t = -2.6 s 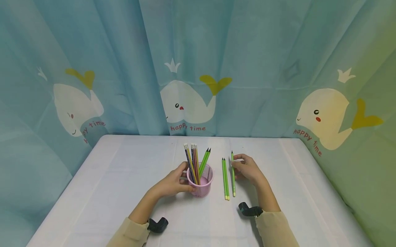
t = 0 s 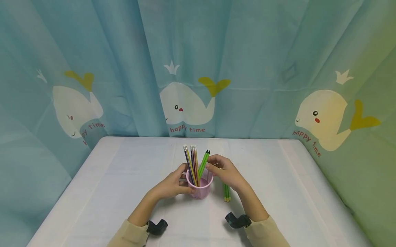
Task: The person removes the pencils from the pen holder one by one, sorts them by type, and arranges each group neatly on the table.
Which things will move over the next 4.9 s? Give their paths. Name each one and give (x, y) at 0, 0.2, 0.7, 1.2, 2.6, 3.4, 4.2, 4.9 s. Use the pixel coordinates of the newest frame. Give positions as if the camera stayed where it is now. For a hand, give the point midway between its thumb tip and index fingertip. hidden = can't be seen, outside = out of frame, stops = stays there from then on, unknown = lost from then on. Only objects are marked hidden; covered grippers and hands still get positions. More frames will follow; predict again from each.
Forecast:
green pencil: (205, 165) (205, 165) (207, 166) (209, 167) (218, 157) (228, 153) (237, 156) (238, 161)
right hand: (206, 165) (206, 165) (208, 164) (210, 161) (221, 149) (231, 144) (239, 144) (239, 149)

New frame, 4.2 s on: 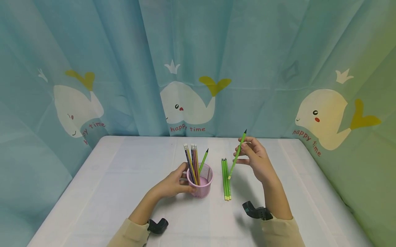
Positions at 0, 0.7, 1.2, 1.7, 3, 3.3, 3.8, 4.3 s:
green pencil: hidden (238, 158) (241, 161) (238, 166) (231, 176) (231, 182) stops
right hand: (240, 143) (239, 148) (238, 152) (237, 156) (232, 164) (232, 163) (223, 159) (207, 159)

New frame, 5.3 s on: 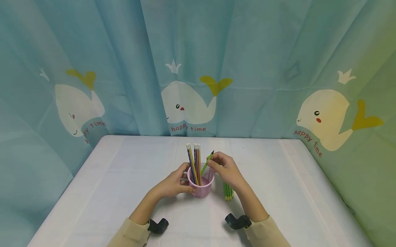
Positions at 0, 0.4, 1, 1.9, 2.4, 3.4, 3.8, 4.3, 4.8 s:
green pencil: (207, 164) (208, 166) (211, 162) (218, 158) (224, 156) (235, 155) (238, 159) (240, 164) (238, 172)
right hand: (208, 162) (210, 160) (214, 156) (222, 150) (229, 147) (240, 145) (241, 148) (240, 154) (238, 160)

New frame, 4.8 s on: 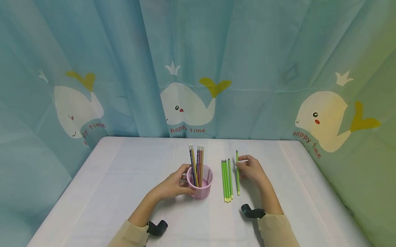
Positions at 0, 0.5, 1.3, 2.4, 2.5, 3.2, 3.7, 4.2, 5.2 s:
green pencil: (238, 173) (236, 177) (234, 193) stops
dark striped pencil: (192, 165) (192, 165) (192, 165) (192, 165) (192, 165) (194, 163) (189, 162) (186, 160) (168, 148)
left hand: (195, 181) (195, 181) (196, 181) (187, 163) (188, 162) (195, 163) (191, 162) (187, 157) (170, 147)
right hand: (237, 162) (235, 167) (224, 163) (204, 176) stops

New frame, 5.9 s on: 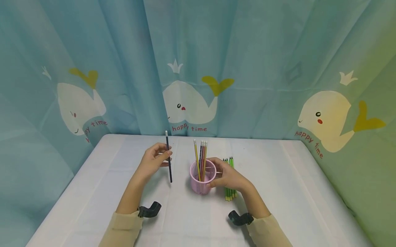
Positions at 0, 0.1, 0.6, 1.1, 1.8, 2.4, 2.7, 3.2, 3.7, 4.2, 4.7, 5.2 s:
dark striped pencil: (169, 157) (169, 159) (169, 164) (168, 169) (167, 174) (168, 177) (162, 186) stops
left hand: (171, 151) (171, 152) (170, 157) (169, 161) (169, 168) (169, 169) (170, 164) (180, 157) (186, 155) (195, 162) (195, 160) (192, 156)

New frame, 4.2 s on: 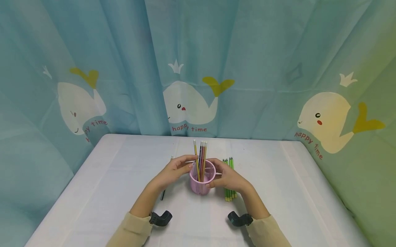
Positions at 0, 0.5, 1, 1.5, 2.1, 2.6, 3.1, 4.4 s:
yellow striped pencil: (197, 161) (195, 160) (192, 156) (189, 154) (185, 151) (180, 152) (175, 155) (162, 159)
left hand: (195, 162) (195, 160) (192, 156) (189, 153) (184, 150) (180, 150) (174, 151) (163, 150)

